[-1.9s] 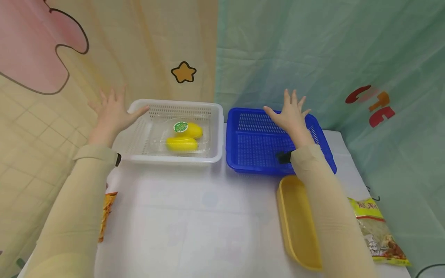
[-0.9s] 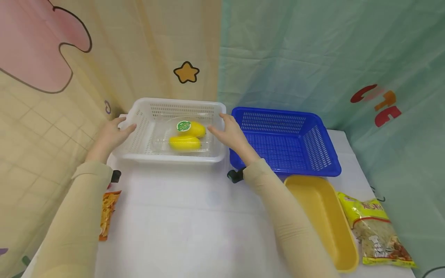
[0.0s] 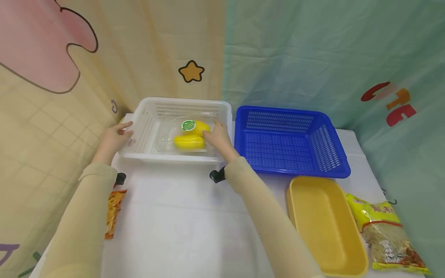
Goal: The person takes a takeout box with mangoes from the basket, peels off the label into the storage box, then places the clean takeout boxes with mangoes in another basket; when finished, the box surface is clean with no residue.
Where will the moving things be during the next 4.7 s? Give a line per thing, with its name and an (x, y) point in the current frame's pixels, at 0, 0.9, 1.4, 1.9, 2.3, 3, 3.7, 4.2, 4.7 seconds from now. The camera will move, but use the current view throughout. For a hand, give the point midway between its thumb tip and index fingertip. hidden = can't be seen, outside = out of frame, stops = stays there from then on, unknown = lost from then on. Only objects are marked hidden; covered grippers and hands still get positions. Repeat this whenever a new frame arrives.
clear plastic takeout box with mangoes: (187, 134) (184, 134) (193, 136) (218, 209) (232, 210) (232, 210) (234, 208) stops
round green and white sticker label: (188, 125) (181, 123) (194, 129) (219, 198) (232, 203) (232, 203) (233, 201) stops
left hand: (128, 125) (128, 125) (127, 125) (127, 124) (128, 124) (131, 125) (202, 187) stops
right hand: (207, 125) (211, 124) (233, 135) (260, 200) (267, 213) (268, 213) (269, 213) (269, 201) (240, 194)

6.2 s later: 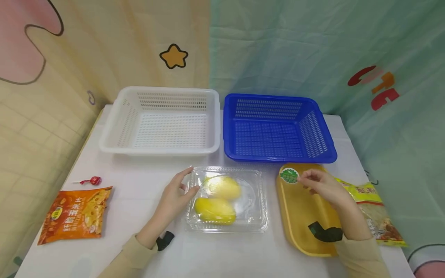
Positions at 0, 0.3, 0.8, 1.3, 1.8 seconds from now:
round green and white sticker label: (289, 175) (294, 188) stops
right hand: (295, 181) (303, 192) (306, 178) (332, 139) (330, 137)

